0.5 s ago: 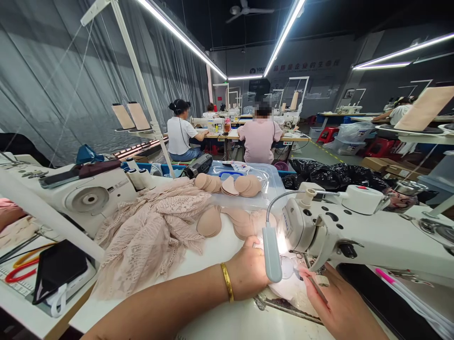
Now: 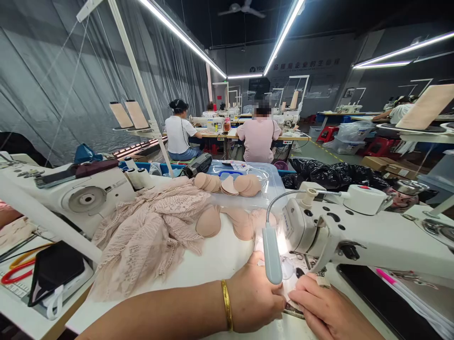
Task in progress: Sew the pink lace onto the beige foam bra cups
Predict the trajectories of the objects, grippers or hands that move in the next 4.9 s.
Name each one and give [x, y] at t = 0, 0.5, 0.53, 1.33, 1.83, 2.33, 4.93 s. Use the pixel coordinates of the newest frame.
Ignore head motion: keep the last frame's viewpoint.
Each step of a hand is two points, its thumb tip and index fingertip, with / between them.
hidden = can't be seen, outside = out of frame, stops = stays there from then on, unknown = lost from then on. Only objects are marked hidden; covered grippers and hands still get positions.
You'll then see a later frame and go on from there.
lace-covered beige bra cup: [287, 281] [283, 266] [283, 266] [250, 228] [237, 232] [243, 243] hidden
right hand: [305, 301]/[296, 310] [298, 289]/[284, 284] [298, 288]/[283, 281] [295, 285]/[285, 277] [295, 284]/[285, 283] [296, 284]/[286, 282] [352, 337]/[344, 327]

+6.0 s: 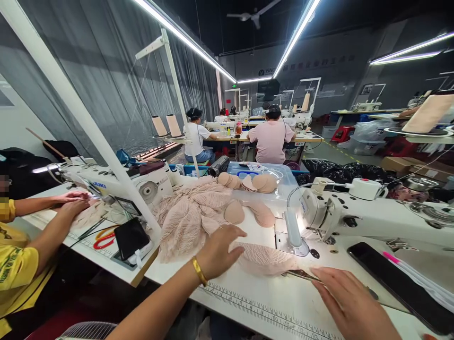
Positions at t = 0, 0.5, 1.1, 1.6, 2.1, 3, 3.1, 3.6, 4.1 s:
pink lace piece: [266, 260] [266, 269] [255, 281] [260, 288] [266, 272] [288, 279] [288, 280] [284, 273] [264, 236]
beige foam bra cup: [234, 212] [234, 212] [234, 212] [234, 212] [238, 213] [260, 271] [262, 281] [273, 263] [287, 253]
black thread snips: [339, 282] [354, 285] stops
left hand: [239, 246]/[244, 235] [253, 261]/[255, 264] [263, 297]/[263, 269] [262, 248]/[255, 264] [254, 205]/[252, 199] [273, 243]/[268, 241] [280, 264]/[276, 255] [264, 257]/[267, 250] [276, 259]/[281, 262]
right hand: [315, 287]/[309, 273] [287, 279]/[283, 284] [272, 276]/[264, 280] [283, 273]/[279, 276] [290, 248]/[284, 260] [296, 247]/[283, 258] [296, 249]/[281, 257] [297, 265]/[293, 263] [304, 260]/[294, 265]

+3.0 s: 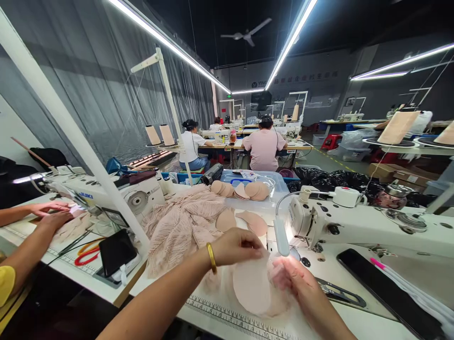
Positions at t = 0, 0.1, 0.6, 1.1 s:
pink lace piece: [278, 291] [278, 292] [274, 285] [256, 246]
beige foam bra cup: [251, 283] [252, 295] [263, 275] [279, 262]
left hand: [263, 254]/[259, 251] [271, 275]/[267, 266] [256, 268]/[258, 261] [269, 270]/[273, 273]
right hand: [286, 257]/[274, 269] [286, 259]/[273, 268] [286, 276]/[282, 275] [296, 270]/[285, 276]

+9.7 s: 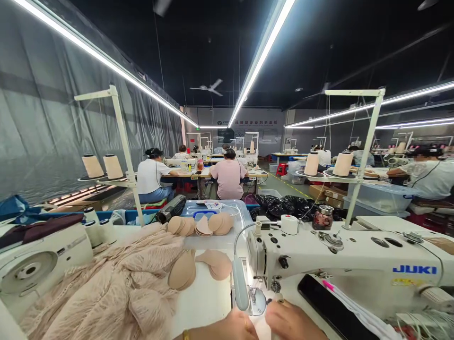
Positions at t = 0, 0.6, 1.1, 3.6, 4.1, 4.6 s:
pink lace piece: [260, 329] outside outside [266, 339] [265, 338] [264, 332]
beige foam bra cup: hidden outside outside [264, 330] stops

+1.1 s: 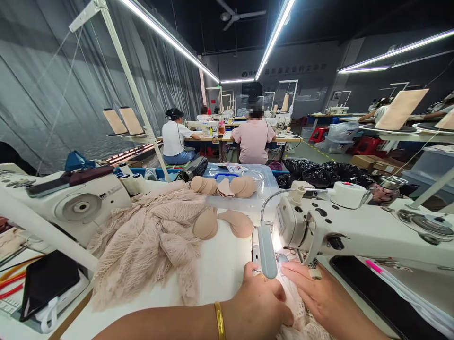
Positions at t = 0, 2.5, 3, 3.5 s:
pink lace piece: [298, 312] [283, 292] [282, 290] [282, 287]
beige foam bra cup: [289, 297] [282, 286] stops
right hand: [302, 281]/[282, 271] [306, 277]/[294, 270] [306, 285]/[298, 270] [288, 297]/[278, 274]

